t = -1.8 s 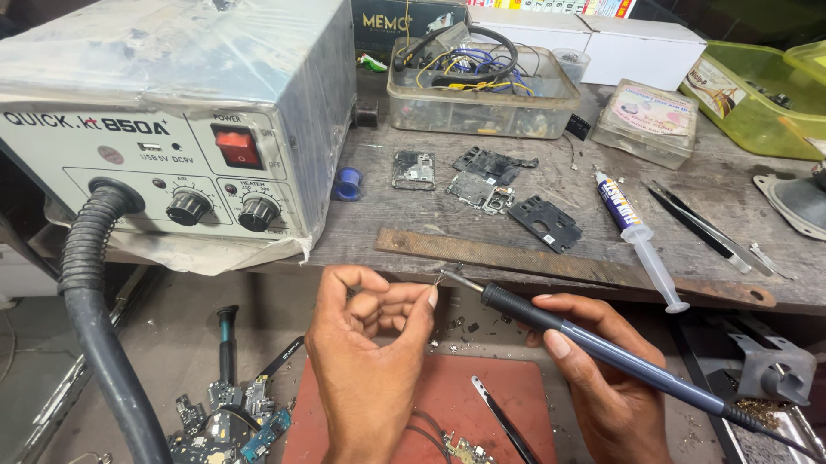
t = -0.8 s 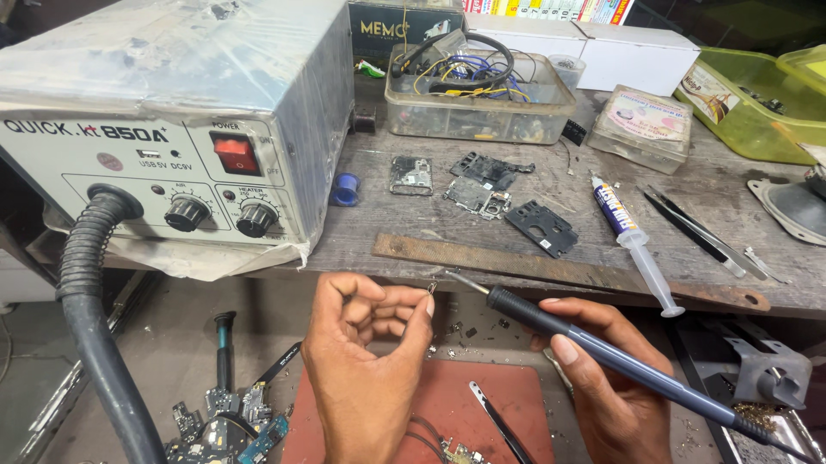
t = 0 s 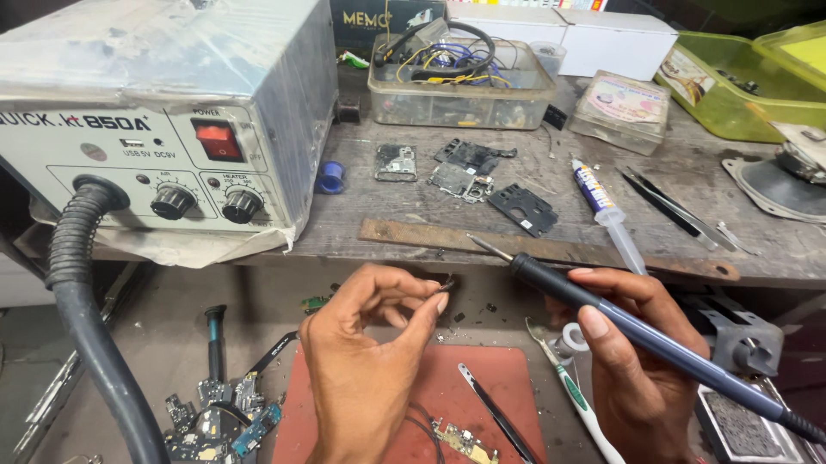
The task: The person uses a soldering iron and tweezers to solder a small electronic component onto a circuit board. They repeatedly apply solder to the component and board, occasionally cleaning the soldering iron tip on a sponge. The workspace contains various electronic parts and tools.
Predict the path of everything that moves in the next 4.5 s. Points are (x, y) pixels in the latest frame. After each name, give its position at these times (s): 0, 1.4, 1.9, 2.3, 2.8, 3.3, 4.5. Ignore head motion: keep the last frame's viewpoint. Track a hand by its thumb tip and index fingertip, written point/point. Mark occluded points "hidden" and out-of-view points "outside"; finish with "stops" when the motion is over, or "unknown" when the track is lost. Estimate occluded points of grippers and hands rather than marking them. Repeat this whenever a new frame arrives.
blue soldering iron: (635, 330) outside outside outside outside (617, 456) (627, 460)
thin black audio cable: (421, 420) (397, 428) outside outside outside outside outside
left hand: (437, 299)/(424, 288) outside/(455, 448) outside/(475, 442) (493, 448)/(496, 413) (515, 463)/(489, 417) (511, 455)/(478, 416) (513, 453)/(517, 442)
right hand: (589, 318)/(585, 281) outside/(661, 459) outside/(675, 463) outside/(650, 446) (573, 463)/(590, 410) (545, 447)/(559, 399) (541, 448)/(565, 396)

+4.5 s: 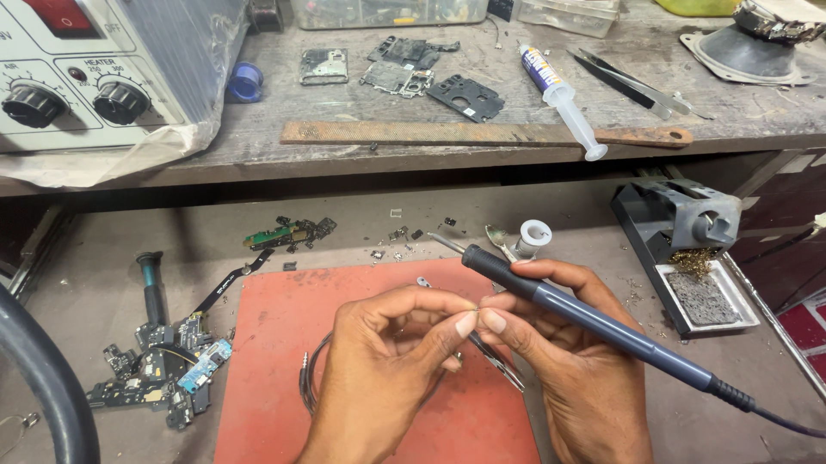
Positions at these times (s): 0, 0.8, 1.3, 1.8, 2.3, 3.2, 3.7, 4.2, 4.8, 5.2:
blue soldering iron: (581, 313) (580, 311) (580, 322) (600, 321) (575, 317) (576, 315) (573, 316) (564, 312) (573, 306) (560, 314)
thin black audio cable: (311, 365) (314, 359) (306, 370) (315, 349) stops
left hand: (468, 325)/(473, 316) (461, 331)/(472, 322) (457, 325)/(455, 317) (445, 345)/(446, 316) (439, 359)/(442, 322) (435, 373)/(437, 330) (424, 367)/(438, 328) (436, 370)/(441, 340) (430, 374)/(438, 342) (429, 376)/(440, 347)
right hand: (497, 317)/(519, 268) (500, 319)/(522, 266) (498, 325)/(517, 276) (549, 300)/(536, 262) (490, 331)/(517, 278) (500, 319)/(517, 278) (486, 325)/(512, 278) (479, 328)/(501, 278) (492, 315)/(517, 275) (479, 335)/(495, 283)

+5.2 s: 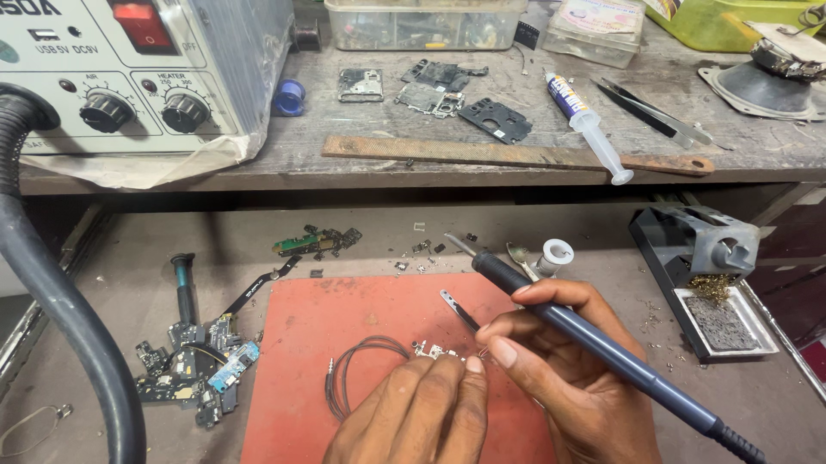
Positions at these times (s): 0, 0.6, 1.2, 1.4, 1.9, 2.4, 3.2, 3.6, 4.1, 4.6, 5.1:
blue soldering iron: (583, 333) (584, 332) (591, 333) (593, 334) (577, 343) (600, 332) (646, 336) (649, 338) (664, 332) (683, 356) (681, 354)
thin black audio cable: (346, 356) (347, 355) (347, 354) (346, 353) (345, 356) (346, 355) (344, 360) (344, 360) (416, 380) (417, 393) (415, 403)
shiny metal tweezers: (476, 330) (476, 330) (476, 330) (476, 330) (476, 330) (476, 330) (502, 354) (477, 322) (411, 301) (418, 287) (418, 287)
left hand: (456, 387)/(468, 359) (458, 391)/(472, 375) (462, 373)/(459, 365) (458, 377)/(461, 365) (450, 375)/(450, 354) (418, 375)/(424, 331) (465, 349)/(472, 341) (443, 341)/(450, 335) (402, 321)/(404, 300) (438, 317)/(440, 302) (451, 318)/(448, 307)
right hand: (503, 350)/(520, 300) (518, 339)/(523, 301) (509, 343)/(528, 304) (517, 342)/(532, 304) (492, 364)/(511, 314) (517, 348)/(538, 299) (592, 348)/(594, 304) (595, 346)/(589, 304) (701, 309)/(602, 278) (625, 335)/(621, 302) (622, 327)/(615, 317)

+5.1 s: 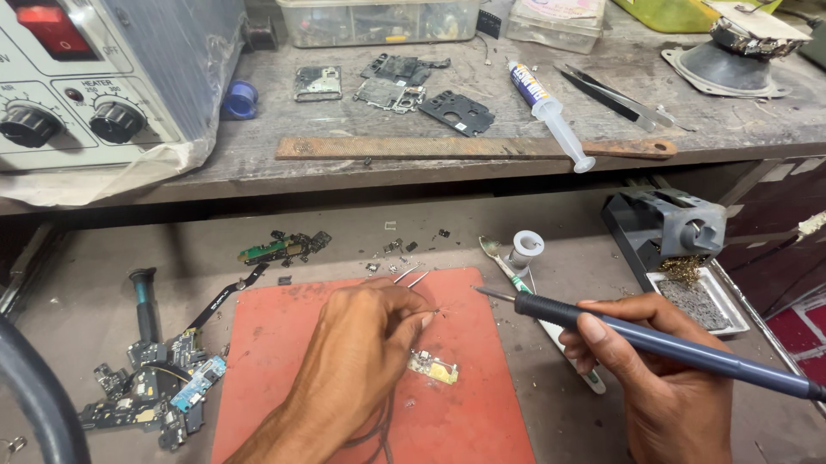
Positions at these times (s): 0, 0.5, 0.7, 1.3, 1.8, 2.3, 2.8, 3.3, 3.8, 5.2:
blue soldering iron: (652, 342) (638, 331) (633, 328) (628, 334) (624, 338) (624, 340) (624, 339) (617, 346) stops
thin black audio cable: (387, 410) (305, 373) stops
left hand: (423, 319)/(419, 308) (419, 343)/(441, 314) (425, 346)/(442, 329) (422, 350)/(439, 332) (421, 351)/(440, 329) (420, 354)/(439, 331) (418, 354)/(439, 330) (412, 364)/(436, 334) (415, 371)/(436, 334) (417, 369)/(436, 335)
right hand: (593, 318)/(587, 308) (586, 311)/(580, 320) (587, 307)/(580, 321) (583, 337)/(575, 321) (578, 345)/(575, 321) (577, 344)/(574, 322) (579, 343)/(577, 323) (584, 350)/(580, 329) (584, 355)/(581, 334) (586, 357)/(588, 334)

